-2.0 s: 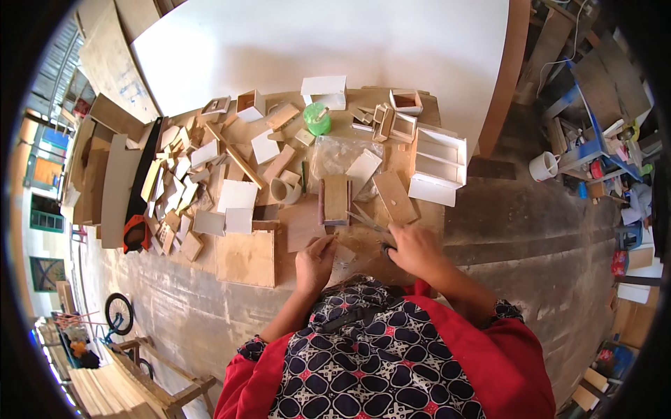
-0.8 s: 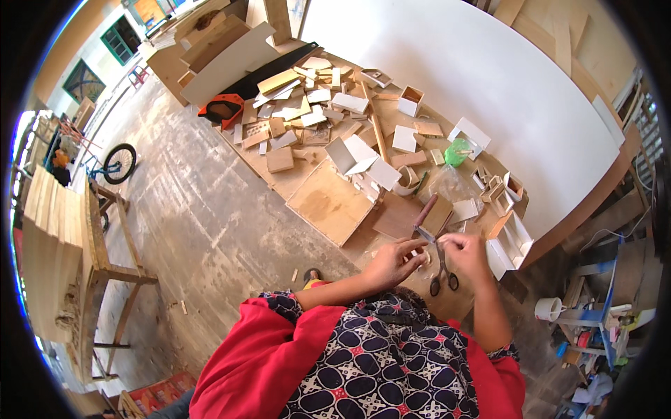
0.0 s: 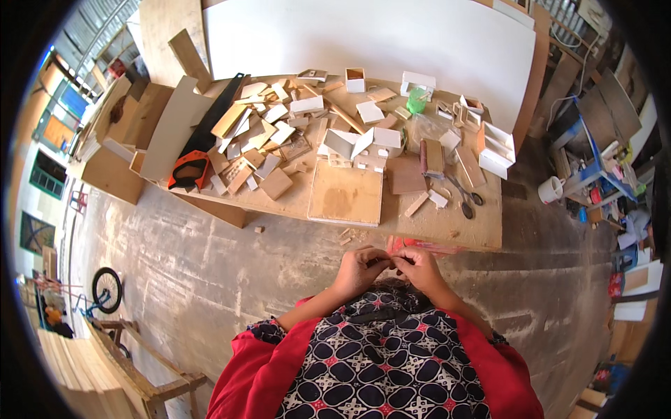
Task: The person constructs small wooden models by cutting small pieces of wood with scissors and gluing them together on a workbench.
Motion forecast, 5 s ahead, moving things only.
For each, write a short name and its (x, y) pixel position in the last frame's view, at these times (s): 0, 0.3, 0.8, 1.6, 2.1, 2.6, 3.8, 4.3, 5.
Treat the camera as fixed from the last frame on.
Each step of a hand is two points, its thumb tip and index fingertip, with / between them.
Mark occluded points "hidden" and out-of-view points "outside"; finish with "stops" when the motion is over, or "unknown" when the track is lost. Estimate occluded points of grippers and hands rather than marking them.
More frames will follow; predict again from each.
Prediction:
wooden glue applicator stick: (424, 97) (424, 97) (424, 97) (424, 97) (423, 98) (439, 148) (432, 91) (425, 96) (426, 97)
tiny wood piece: (390, 259) (373, 266) (374, 251) (404, 207) (381, 194) (400, 185) (361, 187) (332, 173) (352, 163)
left hand: (388, 264)/(389, 260) (369, 272)/(368, 268) (372, 256)/(373, 253) (395, 210)/(396, 204) (383, 202)/(364, 176) (399, 191)/(377, 159) (356, 189)/(358, 188) (327, 174)/(329, 174) (349, 165)/(349, 166)
right hand: (394, 260)/(393, 263) (375, 265)/(370, 268) (378, 250)/(379, 250) (439, 123)/(439, 114) (425, 94)/(426, 92) (459, 138)/(455, 136) (442, 89)/(442, 89) (431, 91)/(432, 90) (437, 91)/(438, 90)

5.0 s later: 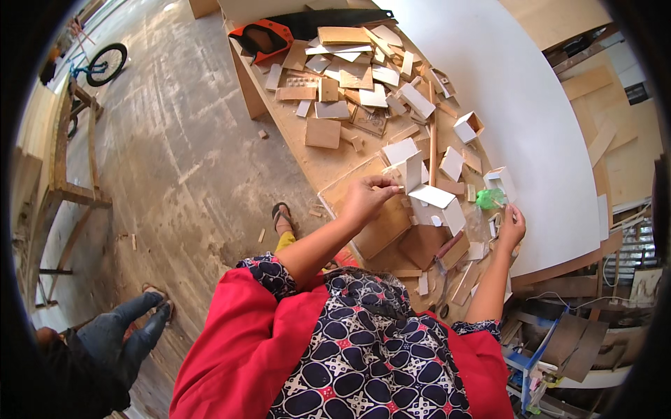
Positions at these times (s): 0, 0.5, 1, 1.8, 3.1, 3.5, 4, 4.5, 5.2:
tiny wood piece: hidden hidden hidden hidden hidden hidden hidden (433, 301) (453, 289)
left hand: (397, 188)/(395, 187) (399, 183)/(398, 184) (401, 185)/(401, 191) (401, 184)/(401, 190) (401, 276)/(403, 266) (394, 274)/(401, 266) (404, 279)/(411, 272) (428, 296)/(425, 291) (448, 284)/(449, 283)
right hand: (509, 207)/(509, 206) (514, 228)/(515, 226) (516, 241)/(516, 239) (511, 245)/(511, 242) (421, 284)/(433, 277) (448, 303)/(451, 299) (426, 309)/(433, 303) (430, 302)/(438, 297) (455, 297)/(461, 289)

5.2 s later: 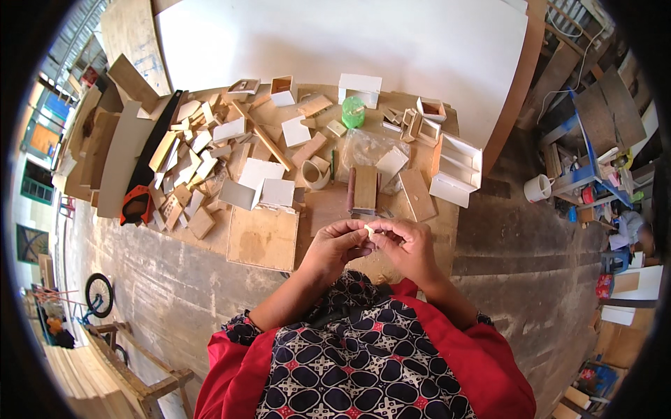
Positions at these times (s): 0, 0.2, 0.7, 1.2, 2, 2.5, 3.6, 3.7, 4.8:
black-handled scissors: (399, 228) (399, 228) (399, 228) (399, 228) (399, 228) (399, 228) (366, 251) stops
tiny wood piece: (369, 230) (370, 232) (371, 243) (368, 244) (365, 244) (361, 249) (354, 242) stops
left hand: (362, 230)/(366, 226) (362, 232)/(364, 230) (363, 242)/(368, 242) (360, 244)/(370, 249) (361, 246)/(367, 251) (358, 251)/(363, 252) (347, 235)/(351, 235) (347, 236)/(351, 237) (351, 240)/(354, 240)
right hand: (376, 236)/(374, 224) (378, 232)/(374, 223) (379, 234)/(374, 233) (377, 244)/(378, 242) (395, 246)/(391, 239) (393, 247)/(396, 238) (368, 285)/(379, 254) (368, 285)/(378, 254) (366, 279)/(377, 251)

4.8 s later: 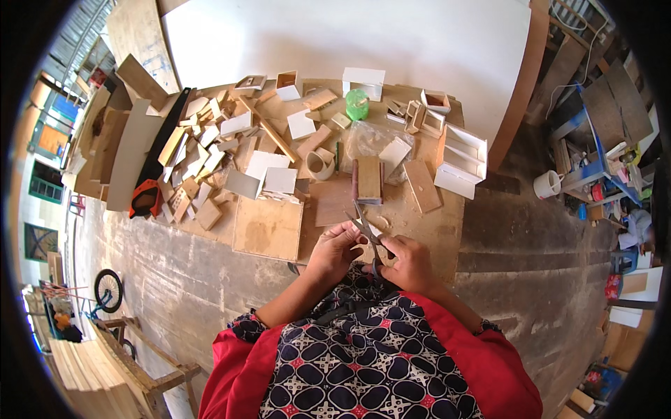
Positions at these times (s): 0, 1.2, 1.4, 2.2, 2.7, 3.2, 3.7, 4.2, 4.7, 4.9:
black-handled scissors: (372, 240) (389, 246) (416, 235) stops
wooden glue applicator stick: (362, 102) (362, 102) (362, 102) (362, 102) (362, 101) (344, 127) (317, 212) (322, 205) (342, 177) (367, 101)
tiny wood piece: (359, 231) (363, 230) (358, 229) (342, 237) (313, 236) (301, 226) (309, 220) (307, 217) (303, 218) (282, 218)
left hand: (354, 229)/(357, 230) (360, 234)/(362, 232) (355, 231)/(358, 229) (341, 242)/(343, 233) (311, 242)/(316, 229) (294, 233)/(304, 217) (303, 229)/(309, 213) (303, 227)/(308, 211) (299, 225)/(303, 210) (279, 228)/(278, 213)
right hand: (369, 269)/(379, 240) (388, 270)/(396, 250) (415, 260)/(424, 231) (375, 110)/(382, 96) (369, 99)/(370, 95) (384, 123)/(380, 120) (357, 200)/(352, 192) (357, 196)/(352, 187) (373, 161)/(367, 156) (389, 98)/(386, 92)

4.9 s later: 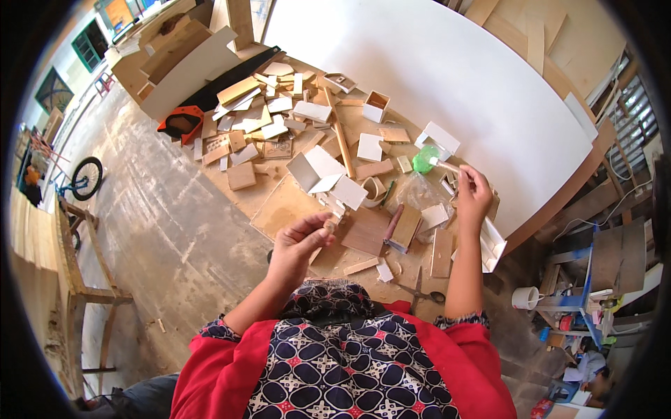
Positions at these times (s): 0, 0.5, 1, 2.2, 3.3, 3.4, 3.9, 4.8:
tiny wood piece: (330, 224) (290, 188) (302, 176) (308, 173) hidden hidden hidden hidden
left hand: (324, 231)/(328, 218) (289, 193)/(288, 188) (304, 178)/(299, 174) (309, 175)/(303, 172) (301, 172)/(301, 163) (299, 177)/(297, 167) (300, 198)/(296, 181) (296, 195)/(297, 183)
right hand: (462, 173)/(462, 167) (451, 152)/(459, 138) (483, 193)/(486, 185) (480, 209)/(481, 200) (479, 216)/(481, 207) (479, 216)/(480, 207) (476, 214)/(476, 204) (466, 300)/(470, 293)

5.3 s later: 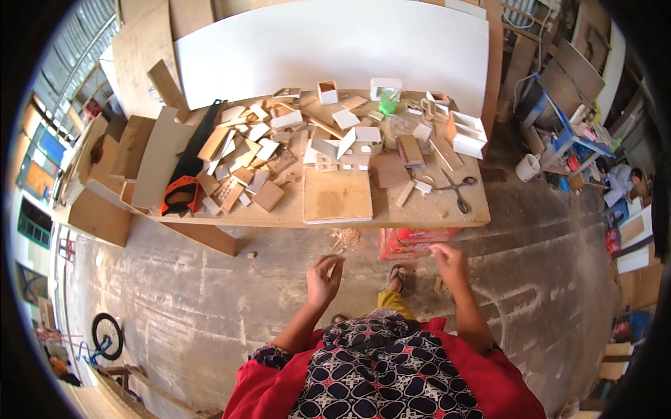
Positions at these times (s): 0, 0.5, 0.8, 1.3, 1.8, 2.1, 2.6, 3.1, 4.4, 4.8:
small white-faced plywood offcut: (423, 186) (423, 186) (423, 186) (423, 186) (423, 186) (423, 186) (423, 186) (423, 186) (419, 192) (401, 221)
left hand: (339, 263)/(340, 259) (340, 271)/(341, 269) (325, 194)/(321, 191) (337, 175)/(329, 173) (333, 173)/(329, 171) (333, 172)/(329, 170) (341, 205)/(339, 202) (359, 238)/(360, 234) (354, 225)/(354, 223) (404, 218)/(409, 224)
right hand: (435, 249)/(434, 247) (413, 218)/(412, 215) (418, 201)/(417, 197) (456, 169)/(453, 165) (456, 167)/(453, 163) (459, 165)/(456, 162) (442, 187)/(442, 185) (410, 206)/(408, 192) (419, 183)/(415, 180) (405, 213)/(401, 210)

